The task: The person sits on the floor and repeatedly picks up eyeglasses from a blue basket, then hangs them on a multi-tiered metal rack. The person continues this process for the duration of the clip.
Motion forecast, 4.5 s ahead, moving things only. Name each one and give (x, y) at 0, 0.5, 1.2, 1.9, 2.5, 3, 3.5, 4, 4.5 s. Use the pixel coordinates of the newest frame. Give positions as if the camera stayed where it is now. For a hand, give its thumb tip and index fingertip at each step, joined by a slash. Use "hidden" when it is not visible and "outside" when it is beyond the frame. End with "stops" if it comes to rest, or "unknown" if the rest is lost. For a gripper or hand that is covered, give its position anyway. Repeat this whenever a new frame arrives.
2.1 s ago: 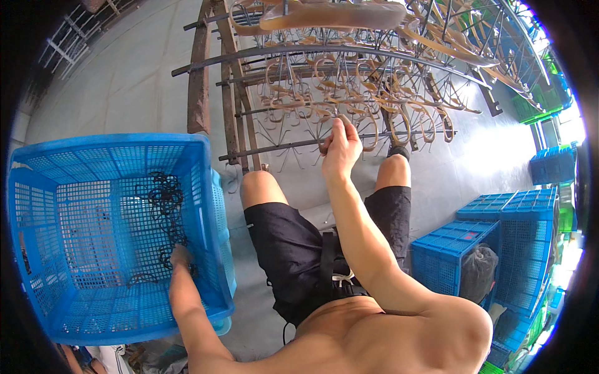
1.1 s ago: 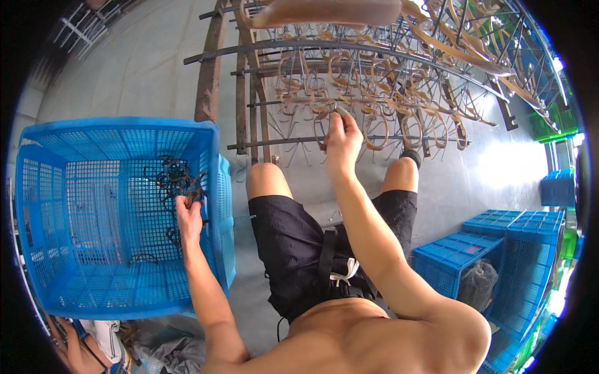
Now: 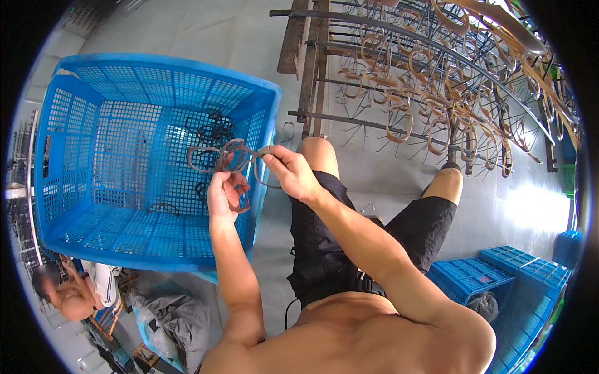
brown eyeglass frame: (251, 165) (234, 153) (247, 158) (271, 110) (357, 105) (359, 104) (344, 101) (345, 104) (345, 148)
brown eyeglass frame: (217, 159) (229, 168) (229, 150) (230, 168) (326, 100) (329, 106) (322, 108) (325, 114) (297, 150)
left hand: (228, 174)/(229, 155) (233, 170)/(204, 151) (249, 174)/(254, 161) (240, 178)/(213, 166) (328, 99)/(318, 89) (335, 105)/(324, 95) (326, 106)/(319, 98) (329, 105)/(322, 100) (305, 151)/(283, 129)
right hand: (267, 157)/(264, 156) (258, 158)/(259, 149) (256, 155)/(259, 151) (292, 119)/(281, 123) (368, 104)/(362, 102) (366, 106)/(359, 105) (344, 108)/(348, 100) (351, 108)/(356, 100) (343, 167)/(352, 163)

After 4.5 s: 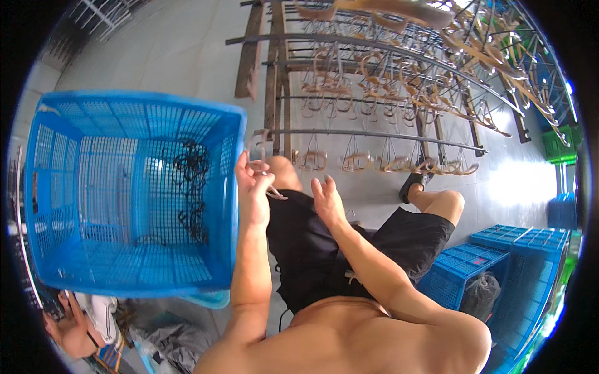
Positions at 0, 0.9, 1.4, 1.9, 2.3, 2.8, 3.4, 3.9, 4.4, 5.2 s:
brown eyeglass frame: (267, 168) (479, 165) (483, 136) (476, 140) (475, 140) (473, 141) (484, 148) stops
brown eyeglass frame: hidden hidden (181, 209) (221, 183) (341, 208) (430, 197) (453, 214) (465, 138) (455, 132) (457, 135)
brown eyeglass frame: hidden hidden (181, 209) (221, 183) (338, 202) (430, 190) (425, 184) (402, 205) (410, 196) (421, 184)
left hand: (273, 168)/(251, 150) (202, 223)/(201, 225) (174, 197)/(177, 197) (205, 194)/(214, 198) (328, 219)/(317, 218) (421, 208)/(420, 195) (429, 188)/(431, 195) (396, 211)/(392, 210) (396, 188)/(400, 195) (404, 171)/(407, 172)
right hand: (313, 179)/(323, 173) (482, 181)/(482, 176) (487, 154)/(484, 150) (481, 148)/(478, 144) (480, 147)/(477, 142) (476, 148)/(474, 142) (460, 203)/(461, 198) (467, 148)/(463, 142) (455, 142)/(454, 136) (458, 142)/(458, 136)

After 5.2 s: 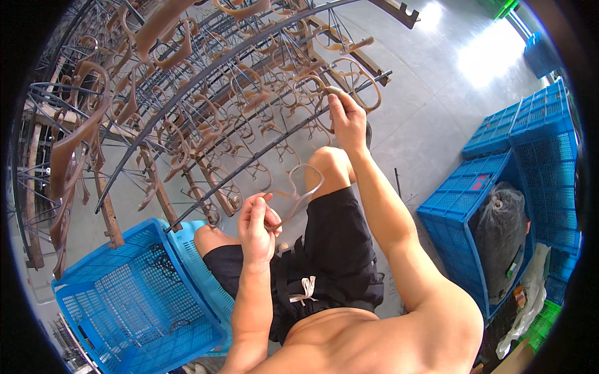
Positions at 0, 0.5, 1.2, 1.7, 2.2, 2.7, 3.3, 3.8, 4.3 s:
brown eyeglass frame: (294, 194) (308, 195) (307, 160) (288, 110) (287, 106) (287, 112) hidden hidden hidden
brown eyeglass frame: hidden hidden hidden hidden hidden hidden (151, 280) (188, 261) (231, 244)
left hand: (258, 200)/(268, 195) (270, 194)/(282, 191) (280, 193)/(282, 184) (174, 269)/(173, 272) (198, 285)/(196, 287) (196, 278)/(191, 277) (148, 286)/(146, 281) (204, 282)/(196, 273) (163, 251)/(157, 253)
right hand: (330, 100)/(328, 92) (324, 104)/(324, 97) (313, 181)/(304, 171) (305, 118)/(302, 112) (300, 115)/(298, 110) (294, 118)/(295, 115) (254, 173)/(261, 149) (221, 236)/(216, 237) (248, 228)/(246, 227)

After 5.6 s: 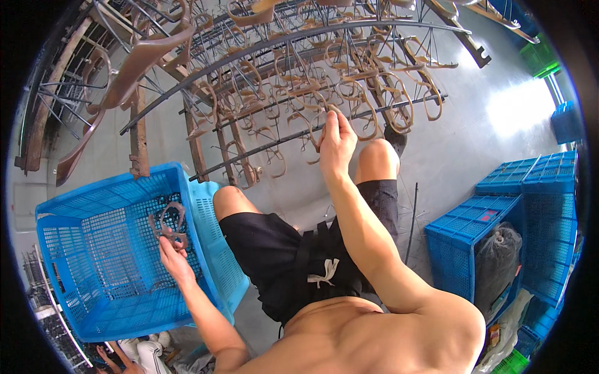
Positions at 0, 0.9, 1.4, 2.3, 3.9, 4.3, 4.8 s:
brown eyeglass frame: (170, 224) (257, 205) (249, 208) (281, 130) (275, 141) stops
brown eyeglass frame: (168, 226) (261, 208) (263, 205) (241, 232) (250, 158) (256, 146) (255, 146)
left hand: (160, 238)/(171, 231) (248, 207)/(253, 210) (259, 204)/(257, 206) (226, 242)/(224, 238) (218, 185)/(217, 179) (231, 162)/(234, 160) (230, 161)/(233, 159)
right hand: (332, 114)/(324, 115) (317, 120)/(319, 111) (311, 155)/(322, 130) (295, 135)/(289, 131) (254, 168)/(256, 154) (254, 151)/(255, 140) (251, 151)/(248, 143)

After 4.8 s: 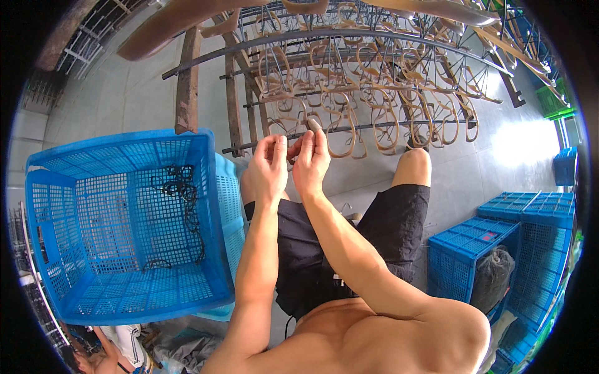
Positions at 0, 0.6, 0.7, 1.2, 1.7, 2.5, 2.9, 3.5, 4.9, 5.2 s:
brown eyeglass frame: (469, 119) (469, 119) (469, 119) (469, 119) (491, 135) (428, 138) (423, 140) (418, 143) (424, 136) (424, 136)
brown eyeglass frame: (446, 119) (446, 119) (446, 119) (446, 119) (469, 144) (403, 144) (404, 146) (405, 149) hidden hidden
brown eyeglass frame: (418, 120) (418, 120) (418, 120) (418, 120) (440, 142) hidden hidden (390, 147) hidden hidden
brown eyeglass frame: (384, 120) (384, 120) (384, 120) (384, 120) (407, 146) (369, 145) (369, 152) (365, 151) hidden hidden
brown eyeglass frame: (341, 127) (341, 127) (341, 127) (341, 127) (361, 150) (339, 148) (339, 156) (338, 154) hidden hidden
brown eyeglass frame: (298, 129) (284, 137) (285, 138) (290, 136) (305, 152) (302, 152) (301, 162) (296, 159) hidden hidden
black metal rod with hooks: (352, 127) (352, 127) (352, 127) (357, 125) (371, 137) (340, 148) (339, 153) (335, 152) (352, 141) (352, 141)
black metal rod with hooks: (440, 225) (440, 225) (440, 225) (440, 225) (440, 225) (440, 225) (440, 225) (440, 225) (408, 255) (407, 281)
left hand: (281, 139)/(281, 138) (271, 139)/(278, 142) (275, 137)/(281, 140) (257, 149)/(253, 138) (269, 160)/(265, 154) (221, 187)/(216, 182) (232, 180)/(226, 175) (240, 181)/(234, 178) (303, 168)/(300, 157) (322, 165)/(320, 155)
right hand: (306, 133)/(303, 124) (294, 136)/(295, 123) (297, 135)/(298, 122) (474, 150)/(474, 144) (476, 133)/(477, 132) (427, 145)/(426, 144) (424, 147)/(425, 146) (417, 146)/(419, 148) (398, 258)/(407, 266) (400, 282)/(407, 284)

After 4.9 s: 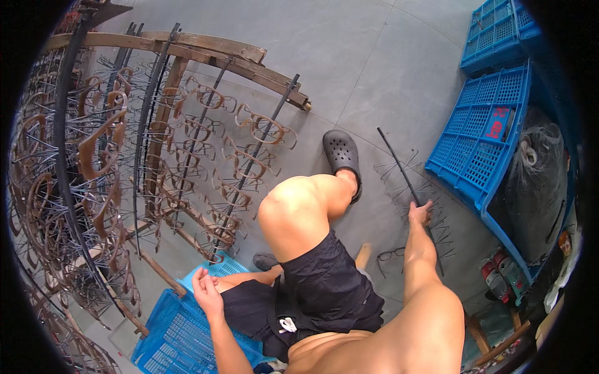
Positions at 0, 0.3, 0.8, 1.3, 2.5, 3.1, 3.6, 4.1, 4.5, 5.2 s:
brown eyeglass frame: hidden hidden hidden hidden hidden (208, 279) (192, 316) (204, 316) (213, 283) (205, 89)
brown eyeglass frame: hidden hidden hidden hidden hidden (210, 280) (196, 318) (221, 331) (232, 298) (258, 272)
black metal rod with hooks: (416, 199) (426, 236) (395, 317) (210, 291) (205, 200) (214, 182) stops
left hand: (206, 277)/(201, 268) (209, 268)/(204, 259) (214, 335)/(219, 314) (200, 335)/(209, 328) (180, 264)/(187, 262) (213, 276)/(216, 285) (195, 315)/(195, 314) (228, 331)/(206, 316) (237, 302)/(233, 284) (251, 284)/(250, 271)
right hand: (413, 203)/(431, 200) (424, 237)/(437, 230) (423, 346)/(445, 349) (223, 289)/(198, 285) (205, 208)/(190, 207) (261, 260)/(239, 250) (209, 308)/(202, 300) (189, 305)/(202, 313) (227, 287)/(222, 276) (220, 68)/(214, 75)

